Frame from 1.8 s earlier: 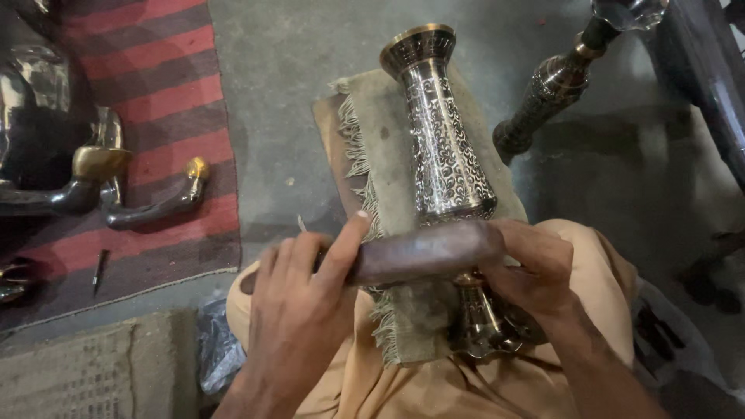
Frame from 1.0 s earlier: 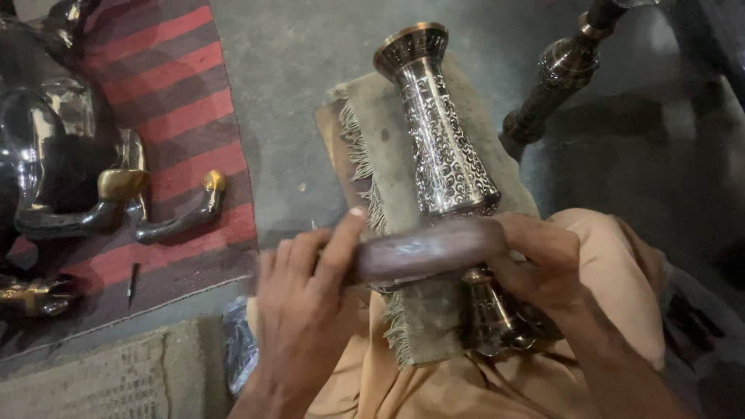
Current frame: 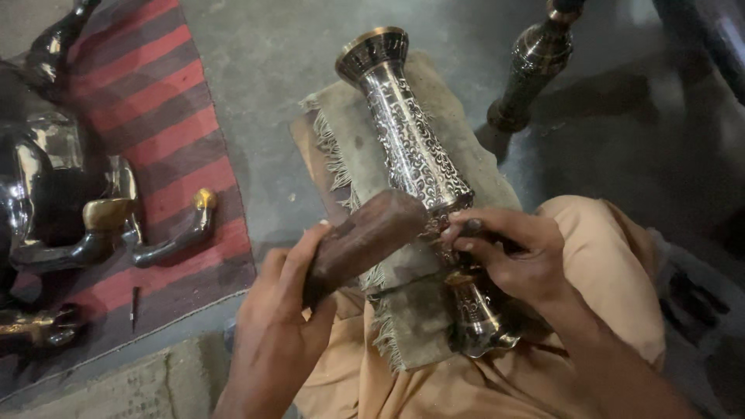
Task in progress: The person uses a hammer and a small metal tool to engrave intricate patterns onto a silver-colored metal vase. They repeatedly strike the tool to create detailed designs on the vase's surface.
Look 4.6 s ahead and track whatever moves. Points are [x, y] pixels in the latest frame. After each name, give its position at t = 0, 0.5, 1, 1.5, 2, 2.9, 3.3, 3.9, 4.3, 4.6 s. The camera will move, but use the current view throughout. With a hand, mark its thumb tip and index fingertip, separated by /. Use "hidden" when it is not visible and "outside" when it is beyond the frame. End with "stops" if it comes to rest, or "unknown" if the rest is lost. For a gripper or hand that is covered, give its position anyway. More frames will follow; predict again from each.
dark wooden mallet stick: [343, 256] [360, 245] [378, 235] [389, 245] [389, 237] [359, 227] [375, 222] [409, 210] [391, 221] [390, 219]
small metal engraving chisel: [475, 230] [495, 244] [481, 235] hidden hidden [480, 226] [468, 237] [474, 246] [476, 241] [473, 238]
left hand: [327, 300]/[318, 224] [317, 265]/[356, 202] [331, 285]/[346, 200] [332, 259]/[361, 201] [337, 262]/[353, 199] [323, 283]/[329, 201] [328, 285]/[343, 193] [341, 245]/[381, 177] [332, 277]/[357, 185] [332, 266]/[355, 174]
right hand: [461, 236]/[456, 214] [461, 243]/[459, 223] [459, 243]/[465, 224] [462, 241]/[460, 236] [457, 246]/[456, 225] [462, 237]/[457, 215] [453, 249]/[451, 224] [446, 251]/[448, 235] stops

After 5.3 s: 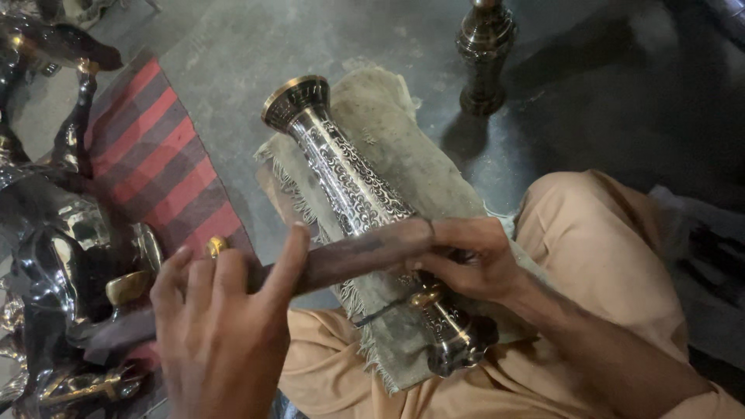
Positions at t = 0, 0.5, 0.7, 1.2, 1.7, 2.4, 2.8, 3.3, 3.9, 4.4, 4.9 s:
dark wooden mallet stick: [297, 274] [326, 254] [330, 256] [328, 248] [329, 310] [318, 337] [321, 321] [316, 307] [324, 293] [328, 299] [318, 305]
small metal engraving chisel: [445, 253] [434, 249] [443, 252] [430, 245] [466, 207] [454, 228] [430, 250] [430, 250] [451, 252] hidden hidden
left hand: [276, 290]/[296, 229] [283, 284]/[297, 225] [283, 285]/[306, 222] [292, 290]/[290, 218] [332, 339]/[321, 296] [506, 353]/[516, 348] [343, 320]/[304, 300] [325, 345]/[290, 295] [305, 333]/[284, 271] [295, 315]/[289, 270] [285, 316]/[289, 268]
right hand: [415, 263]/[409, 244] [415, 265]/[409, 251] [417, 261]/[408, 241] [418, 257]/[410, 243] [462, 215]/[458, 196] [448, 242]/[437, 221] [422, 260]/[407, 237] [423, 259]/[414, 239] [429, 253]/[423, 237] [428, 260]/[416, 243] [428, 260]/[413, 255]

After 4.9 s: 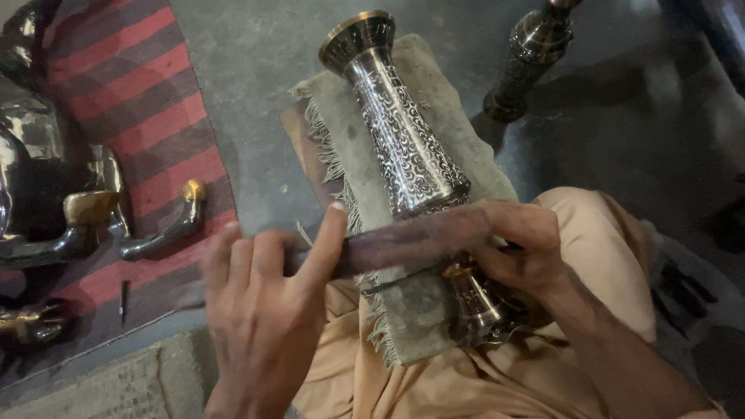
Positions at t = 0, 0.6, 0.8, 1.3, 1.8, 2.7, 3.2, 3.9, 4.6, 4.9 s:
dark wooden mallet stick: [361, 254] [350, 245] [347, 242] [346, 230] [376, 216] [404, 209] [416, 219] [366, 212] [399, 238] [535, 329]
small metal engraving chisel: hidden [485, 238] [481, 235] [463, 229] [475, 221] [488, 234] [489, 235] [491, 235] [501, 191] [511, 180]
left hand: [309, 264]/[336, 209] [304, 256]/[331, 205] [299, 255]/[330, 202] [292, 245]/[322, 194] [326, 274]/[336, 190] [336, 254]/[359, 170] [346, 244]/[371, 171] [325, 221]/[370, 169] [362, 294]/[351, 242] [481, 338]/[475, 317]
right hand: [460, 237]/[452, 227] [455, 235]/[450, 218] [452, 234]/[449, 222] [450, 237]/[445, 218] [461, 230]/[460, 211] [461, 240]/[467, 219] [462, 232]/[466, 217] [461, 236]/[463, 223] [486, 199]/[487, 179] [503, 184]/[503, 170]

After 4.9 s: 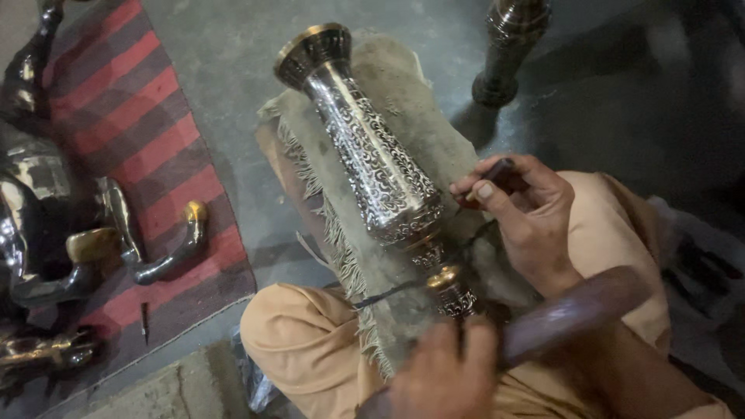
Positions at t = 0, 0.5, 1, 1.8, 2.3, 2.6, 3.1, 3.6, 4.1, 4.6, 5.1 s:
dark wooden mallet stick: [530, 333] [488, 345] [516, 318] [306, 295] [345, 272] [344, 264] [359, 270] [340, 272] [349, 251] [327, 255] [342, 250]
small metal engraving chisel: [490, 178] [472, 201] [484, 188] [448, 234] [476, 247] [468, 239] hidden hidden hidden [465, 243] [456, 230]
left hand: [476, 343]/[467, 322] [464, 372]/[437, 328] [487, 357]/[463, 315] [322, 353]/[288, 290] [299, 296]/[307, 236] [304, 311]/[293, 239] [296, 292]/[310, 233] [303, 279]/[310, 230] [294, 278]/[306, 218] [290, 269]/[308, 213] [306, 304]/[301, 224]
right hand: [481, 184]/[481, 169] [467, 211]/[457, 189] [475, 195]/[474, 176] [433, 246]/[427, 219] [438, 246]/[433, 228] [439, 243]/[437, 223] [444, 247]/[444, 235] [445, 247]/[442, 232] [443, 243]/[440, 228] [437, 247]/[432, 235] [443, 248]/[440, 222]

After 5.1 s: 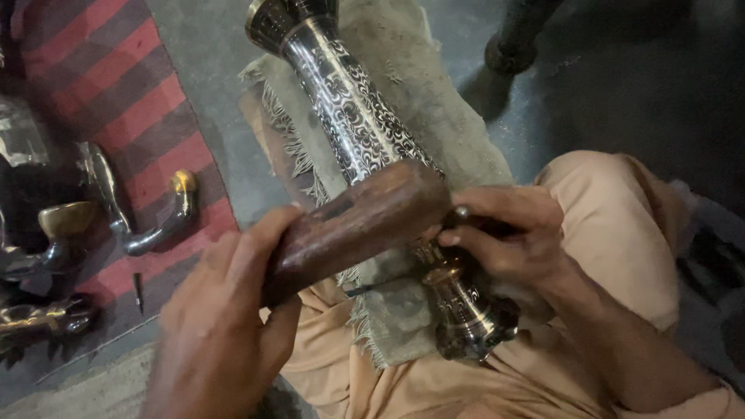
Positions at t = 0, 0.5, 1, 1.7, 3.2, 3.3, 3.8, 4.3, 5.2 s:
dark wooden mallet stick: [332, 237] [352, 216] [351, 236] [347, 240] [525, 318] [534, 314] [480, 300] [307, 303] [320, 277]
small metal engraving chisel: [461, 218] [483, 236] hidden hidden [501, 157] [499, 158] [472, 202] [434, 240] [452, 239]
engraved silver and black vase: [384, 154] [384, 154] [384, 154] [384, 154] [387, 174] stops
left hand: [292, 295]/[285, 209] [260, 246]/[303, 181] [287, 294]/[279, 201] [280, 252]/[286, 188] [464, 326]/[460, 315] [466, 319]/[466, 310] [463, 361]/[435, 302] [333, 342]/[291, 285] [283, 326]/[259, 256]
right hand: [445, 236]/[443, 208] [446, 239]/[449, 228] [443, 230]/[445, 219] [440, 239]/[435, 224] [492, 165]/[489, 149] [489, 166]/[487, 150] [462, 220]/[455, 192] [418, 249]/[412, 225] [429, 243]/[427, 224]

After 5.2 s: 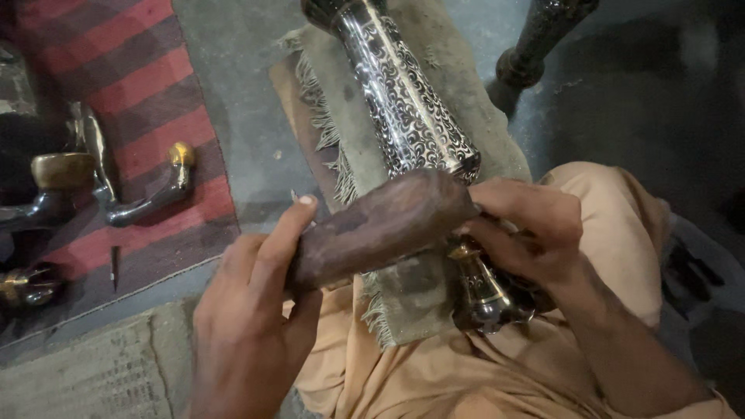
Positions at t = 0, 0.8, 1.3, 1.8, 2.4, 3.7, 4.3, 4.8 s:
dark wooden mallet stick: [355, 237] [350, 251] [370, 247] [360, 240] [366, 216] [388, 204] [401, 186] [356, 190]
small metal engraving chisel: [482, 215] hidden hidden hidden [492, 198] hidden hidden [502, 218]
left hand: [307, 287]/[304, 205] [301, 253]/[321, 196] [304, 252]/[318, 198] [307, 250]/[312, 187] [328, 266]/[322, 187] [327, 218]/[366, 133] [327, 205]/[358, 130] [306, 190]/[359, 135]
right hand: [457, 219]/[460, 199] [467, 220]/[461, 204] [459, 232]/[462, 203] [470, 215]/[465, 205] [476, 209]/[479, 184] [470, 221]/[477, 207] [471, 218]/[476, 219] [467, 218]/[466, 200]

